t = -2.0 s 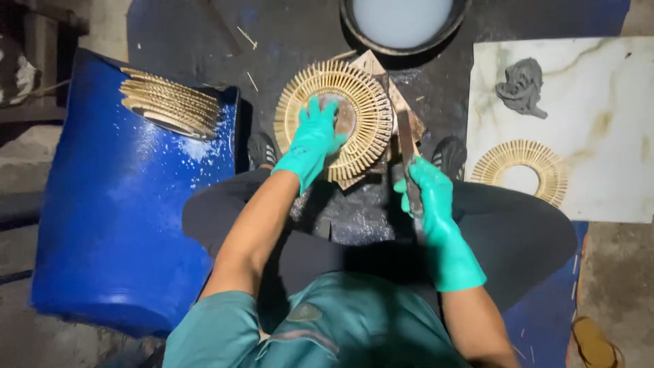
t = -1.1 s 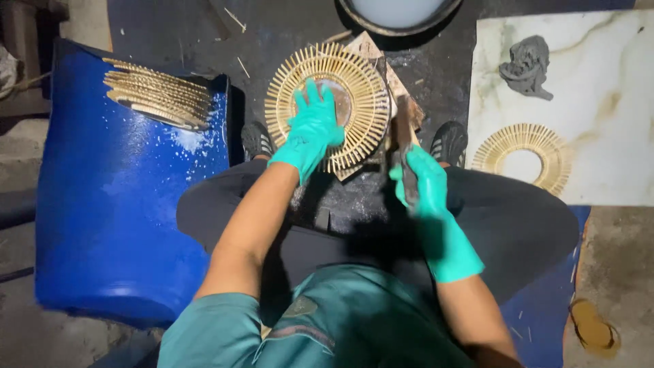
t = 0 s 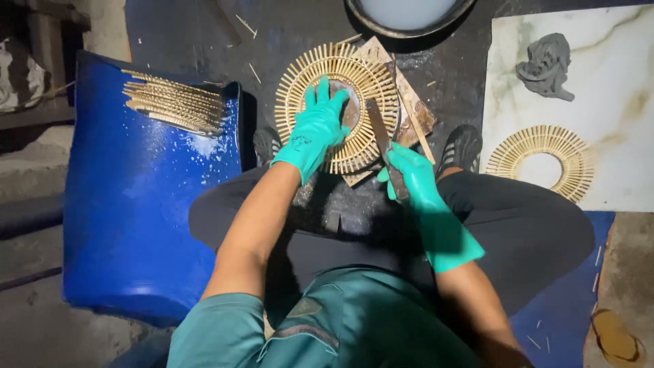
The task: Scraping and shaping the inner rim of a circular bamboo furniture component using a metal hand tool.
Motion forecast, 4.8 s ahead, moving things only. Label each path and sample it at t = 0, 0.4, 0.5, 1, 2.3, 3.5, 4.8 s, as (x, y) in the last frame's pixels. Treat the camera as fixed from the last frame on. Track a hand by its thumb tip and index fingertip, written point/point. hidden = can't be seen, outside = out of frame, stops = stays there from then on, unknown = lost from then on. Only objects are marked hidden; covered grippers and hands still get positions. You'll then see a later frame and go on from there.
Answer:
round spoked bamboo frame: (336, 108) (334, 108) (332, 108) (335, 107) (343, 105) (349, 121) (356, 115)
long flat metal blade tool: (387, 151) (407, 153) (403, 171) (406, 164) (395, 158) (416, 187) hidden
brown wooden disc with square block: (334, 107) (332, 107) (330, 107) (334, 107) (343, 104) (348, 119) (354, 118)
left hand: (347, 137)/(347, 95) (347, 133)/(345, 95) (346, 133)/(344, 96) (343, 137)/(351, 99) (358, 130)/(344, 84) (350, 141)/(340, 96) (314, 113)/(313, 103)
right hand: (397, 154)/(389, 147) (406, 161)/(398, 153) (412, 162)/(403, 156) (412, 160)/(403, 160) (392, 155)/(387, 148) (418, 161)/(413, 151) (423, 108)/(432, 94)

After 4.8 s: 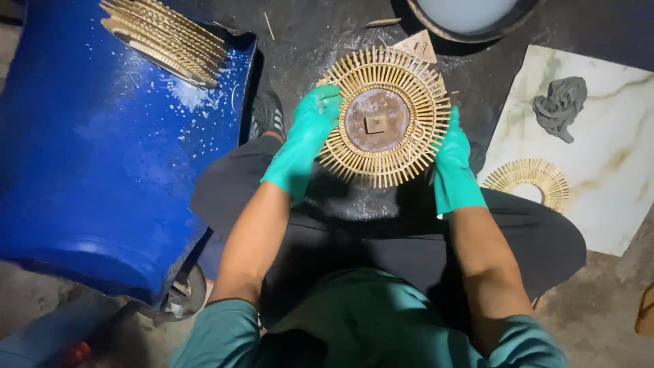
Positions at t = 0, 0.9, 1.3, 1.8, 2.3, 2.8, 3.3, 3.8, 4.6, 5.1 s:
round spoked bamboo frame: (380, 118) (367, 114) (364, 118) (356, 125) (366, 115) (369, 116) (374, 119) (381, 104) (368, 101) (371, 98)
brown wooden disc with square block: (377, 120) (363, 116) (364, 121) (356, 128) (363, 118) (370, 120) (374, 122) (380, 107) (369, 104) (373, 101)
left hand: (336, 104)/(336, 92) (331, 103)/(324, 88) (333, 100)/(332, 86) (350, 100)/(342, 100) (326, 105)/(327, 88) (340, 121)/(333, 80) (332, 121)/(335, 94) (346, 98)/(350, 68) (385, 154)/(376, 73) (386, 149)/(372, 74)
right hand: (441, 124)/(452, 111) (422, 98)/(444, 81) (412, 86)/(426, 86) (358, 91)/(375, 93) (415, 56)/(426, 54) (386, 78)/(409, 80) (406, 61)/(421, 58) (482, 50)/(490, 57) (448, 93)/(468, 86) (438, 96)/(460, 83)

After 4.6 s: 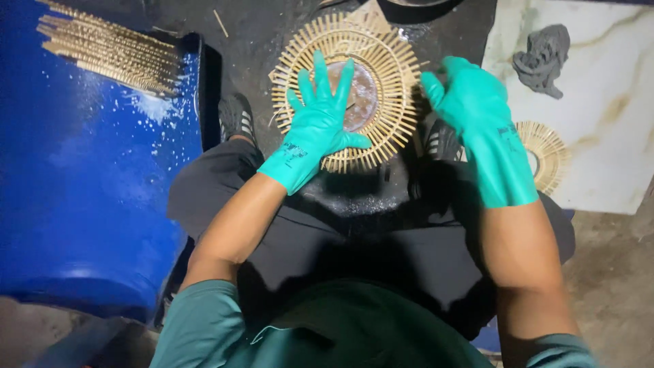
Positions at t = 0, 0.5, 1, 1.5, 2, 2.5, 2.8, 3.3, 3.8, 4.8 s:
round spoked bamboo frame: (345, 92) (348, 89) (362, 72) (353, 62) (363, 77) (362, 82) (355, 81) (355, 83) (325, 55) (360, 110)
brown wooden disc with square block: (345, 95) (349, 92) (364, 82) (364, 82) (364, 82) (364, 82) (364, 82) (365, 84) (366, 70) (359, 113)
left hand: (368, 147)/(351, 62) (369, 141)/(348, 64) (328, 135)/(347, 104) (277, 84)/(268, 57) (307, 92)/(304, 75) (330, 92)/(308, 49) (372, 124)/(382, 49) (362, 93)/(364, 65) (302, 67)/(307, 47) (313, 84)/(308, 73)
right hand: (427, 78)/(448, 70) (418, 82)/(440, 67) (415, 49)/(412, 64) (431, 45)/(426, 42) (413, 60)/(418, 66) (410, 64)/(421, 76) (404, 68)/(420, 71) (447, 37)/(469, 39) (441, 52)/(421, 59) (428, 43)/(440, 47)

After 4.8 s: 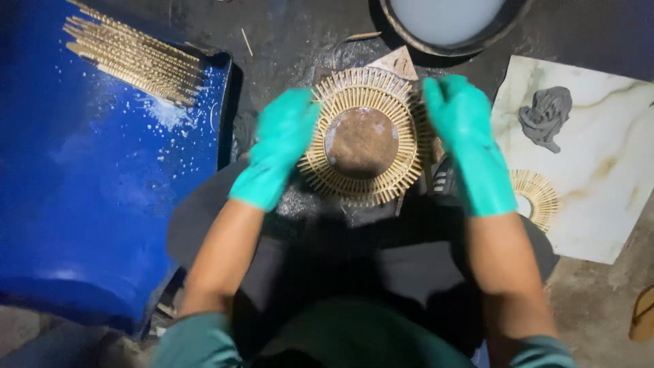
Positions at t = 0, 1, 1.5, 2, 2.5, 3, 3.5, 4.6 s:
round spoked bamboo frame: (361, 138) (360, 152) (371, 145) (364, 144) (374, 153) (377, 147) (372, 155) (379, 151)
brown wooden disc with square block: (361, 143) (365, 154) (372, 152) (369, 149) (376, 157) (386, 154) (378, 159) (385, 158)
left hand: (318, 111)/(314, 100) (359, 87)/(360, 83) (331, 95)/(328, 81) (373, 132)/(361, 87) (363, 104)/(352, 93) (377, 152)/(363, 94) (374, 157)/(360, 93) (376, 150)/(351, 93)
right hand: (428, 82)/(439, 85) (379, 96)/(385, 101) (451, 88)/(466, 94) (386, 94)/(408, 102) (385, 96)/(409, 100) (399, 104)/(425, 108) (407, 112)/(433, 117) (422, 111)/(446, 118)

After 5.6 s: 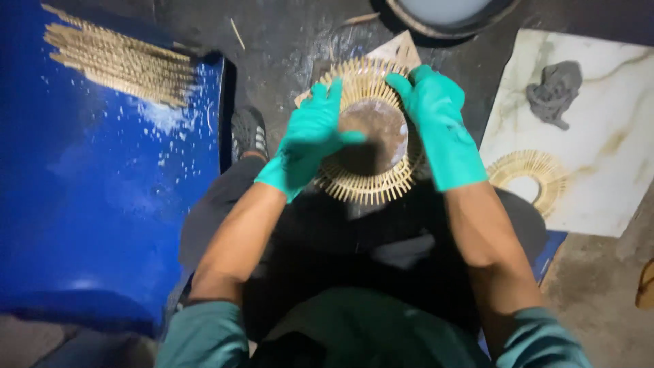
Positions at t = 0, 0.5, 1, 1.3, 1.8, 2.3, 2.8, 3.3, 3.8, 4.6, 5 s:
round spoked bamboo frame: (368, 131) (367, 127) (377, 139) (378, 147) (383, 144) (378, 143) (378, 130) (382, 115) (383, 111) (382, 140) (381, 150)
brown wooden disc with square block: (371, 136) (368, 135) (372, 144) (380, 153) (378, 148) (378, 147) (377, 134) (382, 120) (383, 113) (379, 146) (382, 158)
left hand: (359, 145)/(334, 85) (362, 144)/(335, 79) (352, 133)/(332, 83) (369, 157)/(349, 92) (364, 135)/(348, 87) (371, 149)/(359, 83) (368, 142)/(350, 74) (308, 71)/(289, 46) (292, 81)/(266, 55) (366, 154)/(332, 89) (382, 155)/(386, 92)
right hand: (393, 83)/(417, 88) (400, 81)/(424, 88) (465, 79)/(473, 97) (406, 95)/(429, 102) (484, 79)/(485, 105) (422, 97)/(439, 105) (422, 90)/(440, 98) (452, 121)/(473, 124) (419, 148)/(459, 125) (437, 120)/(442, 129) (408, 116)/(425, 125)

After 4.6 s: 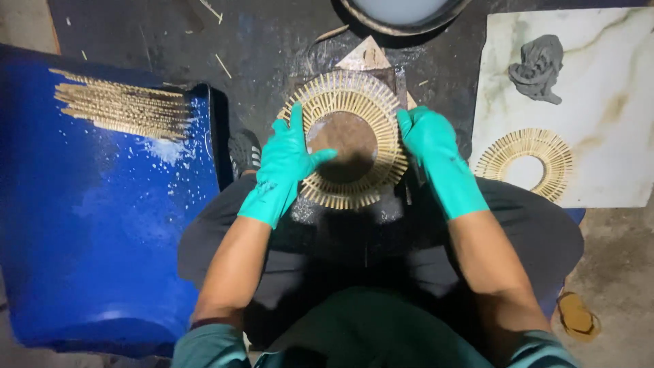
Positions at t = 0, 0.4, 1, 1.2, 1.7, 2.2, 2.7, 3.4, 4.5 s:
round spoked bamboo frame: (341, 141) (341, 151) (337, 151) (342, 167) (363, 153) (352, 143) (337, 151) (337, 151) (325, 141)
long flat metal blade tool: (404, 128) (404, 128) (404, 128) (404, 128) (404, 128) (399, 138) (393, 151) (429, 127) (431, 126)
thin bamboo stick: (416, 143) hidden hidden hidden hidden (442, 128) (385, 163) (377, 141) (398, 143)
brown wooden disc with square block: (341, 147) (344, 158) (342, 160) (345, 172) (356, 157) (349, 144) (338, 160) (338, 160) (322, 145)
left hand: (333, 157)/(290, 102) (348, 156)/(340, 96) (346, 160)/(332, 102) (344, 172)/(327, 109) (340, 161)/(309, 111) (335, 155)/(306, 102) (362, 127)/(367, 118) (366, 150)/(356, 127) (339, 172)/(326, 116)
right hand: (399, 113)/(409, 121) (369, 115)/(388, 120) (361, 109)/(379, 114) (371, 112)/(388, 106) (415, 151)/(435, 140) (431, 148)/(447, 130) (403, 172)/(388, 181) (402, 148)/(401, 145) (416, 144)/(432, 143)

